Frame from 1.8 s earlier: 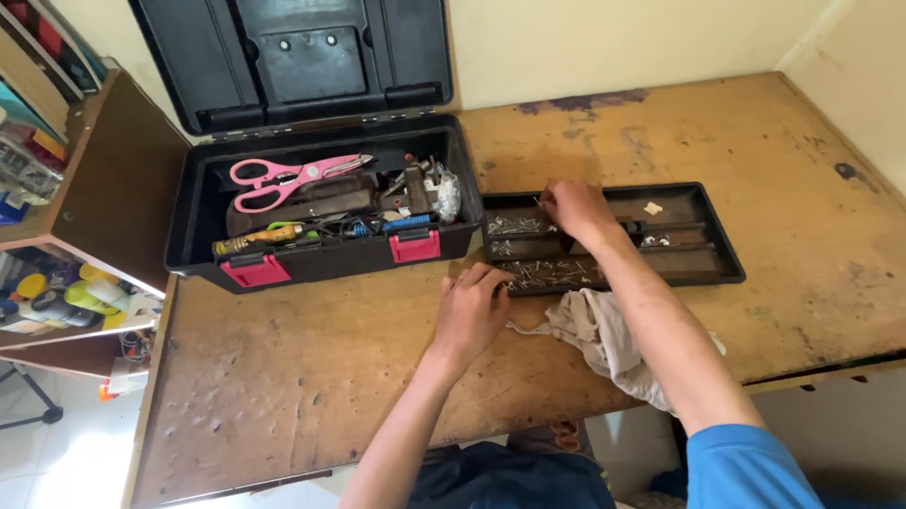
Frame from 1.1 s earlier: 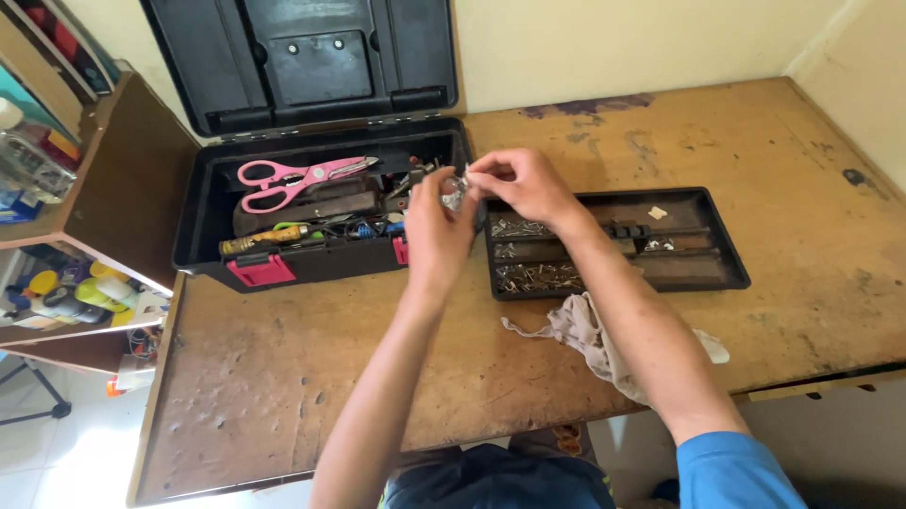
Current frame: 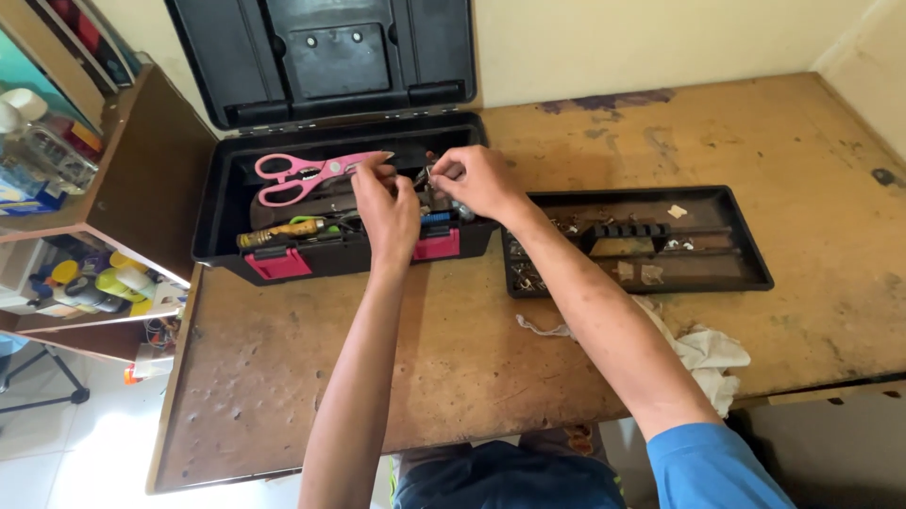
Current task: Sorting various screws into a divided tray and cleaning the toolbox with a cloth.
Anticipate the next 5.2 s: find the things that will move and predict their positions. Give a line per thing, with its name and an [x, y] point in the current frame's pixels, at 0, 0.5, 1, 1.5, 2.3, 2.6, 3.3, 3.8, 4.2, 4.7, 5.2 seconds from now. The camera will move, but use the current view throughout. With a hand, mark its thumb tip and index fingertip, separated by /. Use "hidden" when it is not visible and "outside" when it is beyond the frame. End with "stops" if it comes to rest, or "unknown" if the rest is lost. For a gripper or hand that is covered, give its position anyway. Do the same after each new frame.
small flat brown scrap: [624, 270] [624, 270] [624, 270] [627, 270] [632, 269] [625, 270] [614, 247] [518, 191] hidden hidden hidden
left hand: [396, 183]/[385, 158] [421, 180]/[422, 171] [424, 175]/[424, 166] [452, 207]/[460, 199] [553, 283]/[552, 271] [551, 276]/[547, 269] [617, 258]/[608, 249] [501, 202]/[500, 201] [390, 206]/[390, 206] [418, 204]/[416, 191] [522, 272]/[523, 264]
right hand: [433, 181]/[430, 173] [427, 188]/[431, 181] [437, 175]/[423, 160] [549, 242]/[542, 232] [639, 277]/[646, 276] [619, 275]/[623, 277] [611, 244]/[611, 245] [630, 261]/[627, 250] [662, 273]/[664, 270] [620, 275]/[621, 270] [595, 267]/[597, 260]

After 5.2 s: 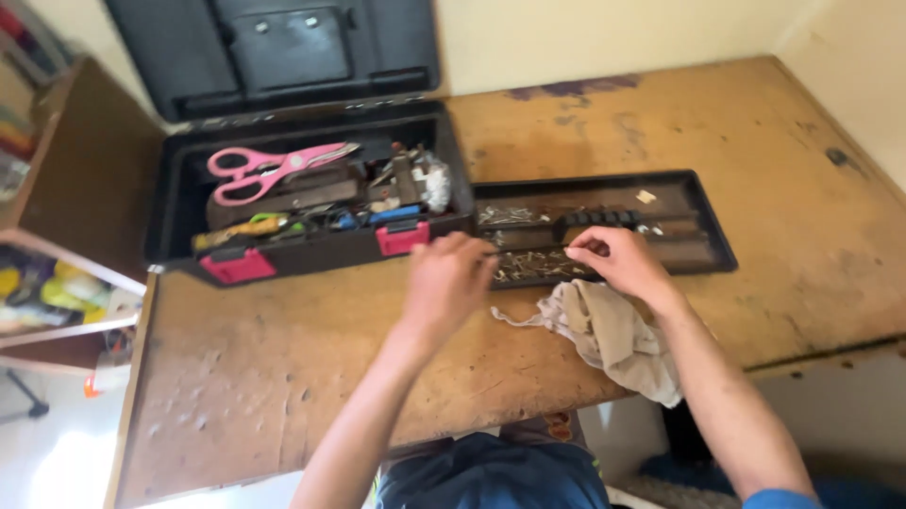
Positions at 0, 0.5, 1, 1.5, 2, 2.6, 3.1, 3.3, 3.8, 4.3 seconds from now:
left hand: [492, 265]/[492, 256] [507, 236]/[509, 224] [412, 191]/[412, 188] [386, 186]/[378, 179] [517, 284]/[512, 283] [524, 288]/[515, 285] [521, 291]/[514, 285] [520, 291]/[515, 286] [531, 280]/[526, 271] [555, 243]/[554, 241]
right hand: [565, 256]/[567, 249] [509, 227]/[508, 225] [498, 245]/[494, 221] [516, 306]/[509, 287] [582, 261]/[583, 257] [568, 265]/[573, 264] [574, 264]/[578, 262] [574, 265]/[577, 264] [564, 255]/[564, 251] [550, 251]/[551, 247]

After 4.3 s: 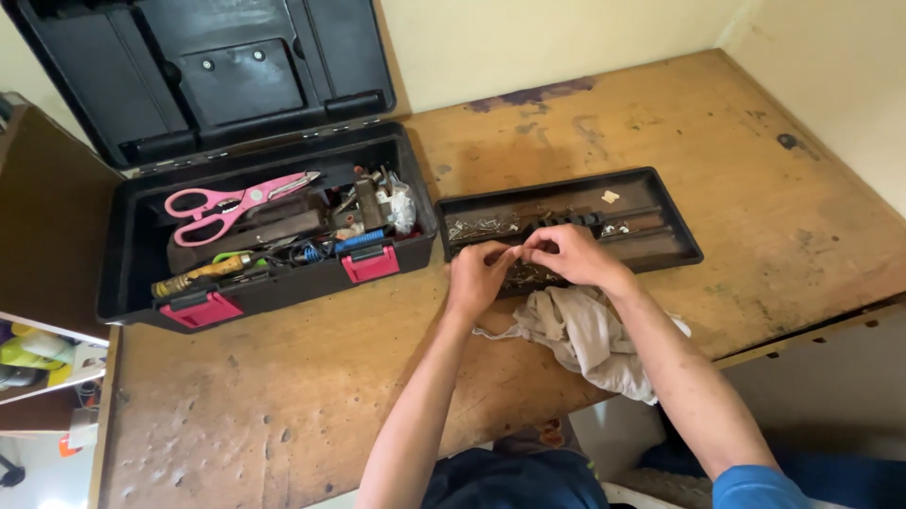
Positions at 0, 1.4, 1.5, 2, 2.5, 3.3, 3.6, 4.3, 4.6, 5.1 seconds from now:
left hand: [520, 251]/[520, 249] [331, 221]/[328, 218] [329, 227]/[326, 218] [331, 243]/[320, 224] [376, 255]/[383, 242] [463, 291]/[473, 279] [463, 288]/[470, 280] [486, 273]/[481, 268] [481, 268]/[475, 269] [336, 204]/[329, 200]
right hand: [517, 259]/[518, 255] [494, 240]/[495, 241] [458, 236]/[462, 233] [350, 203]/[351, 198] [520, 266]/[520, 262] [486, 272]/[495, 270] [493, 275]/[497, 271] [496, 267]/[500, 258] [497, 266]/[499, 258] [512, 266]/[513, 256]

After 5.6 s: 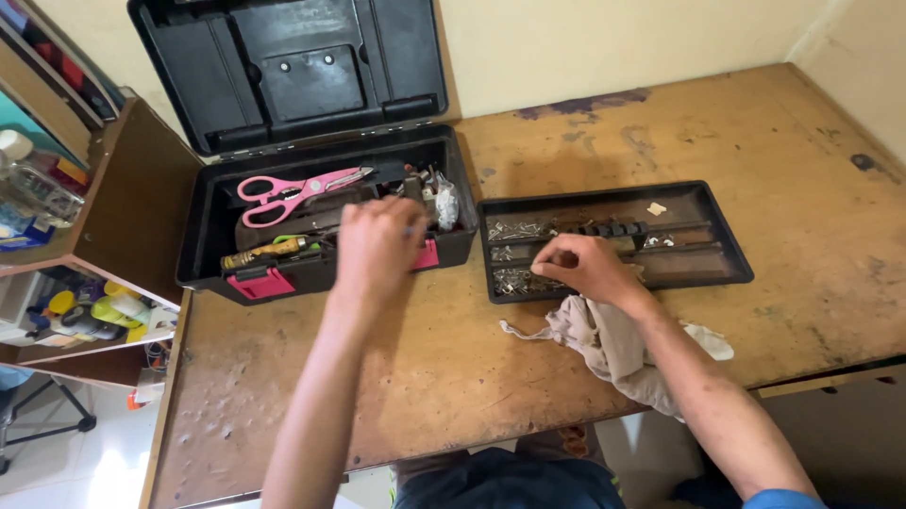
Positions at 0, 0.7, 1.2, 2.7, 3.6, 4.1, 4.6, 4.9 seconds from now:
left hand: [423, 225]/[423, 220] [517, 256]/[515, 259] [417, 220]/[416, 215] [511, 274]/[509, 271] [385, 207]/[385, 202] [414, 206]/[411, 204] [507, 294]/[502, 291] [510, 300]/[503, 300]
right hand: [533, 268]/[534, 264] [520, 251]/[518, 256] [507, 276]/[511, 273] [519, 269]/[515, 263] [529, 245]/[522, 242] [523, 284]/[522, 273] [529, 280]/[533, 274] [543, 286]/[552, 279]

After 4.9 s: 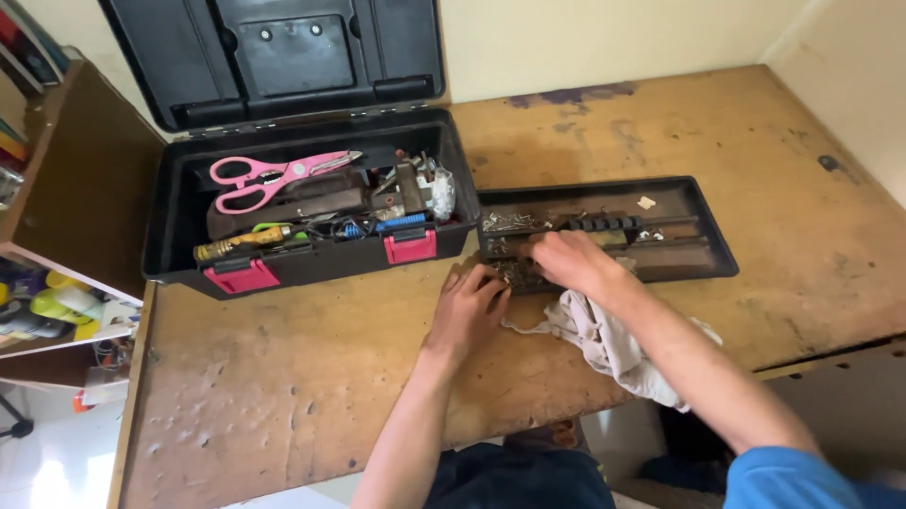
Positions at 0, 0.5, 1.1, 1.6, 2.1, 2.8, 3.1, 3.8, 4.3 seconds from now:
right hand: [535, 276]/[544, 269] [531, 271]/[528, 259] [522, 243]/[520, 236] [417, 205]/[414, 195] [530, 251]/[529, 248] [548, 252]/[548, 256] [556, 261]/[560, 256] [481, 189]/[485, 187] [392, 176]/[393, 172]

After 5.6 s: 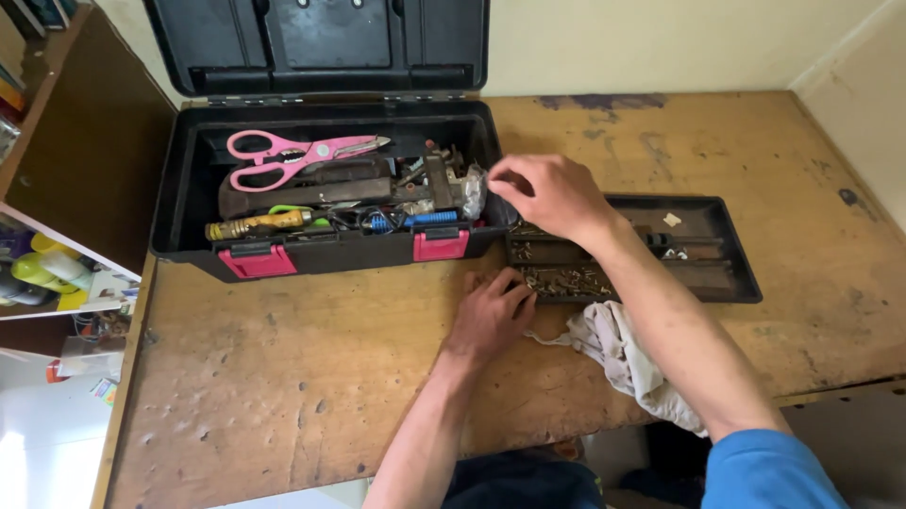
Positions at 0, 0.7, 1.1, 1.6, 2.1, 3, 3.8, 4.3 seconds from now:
small white piece: hidden hidden hidden hidden hidden hidden [551, 197] [447, 163]
left hand: [536, 296]/[529, 297] [531, 294]/[528, 291] [532, 292]/[532, 289] [530, 281]/[537, 283] [529, 268]/[524, 270] [516, 279]/[514, 272] [563, 217]/[564, 206] [445, 178]/[448, 171]
right hand: [488, 187]/[491, 180] [534, 252]/[547, 255] [531, 249]/[541, 251] [564, 257]/[567, 251] [562, 266]/[564, 257] [571, 264]/[574, 257] stops

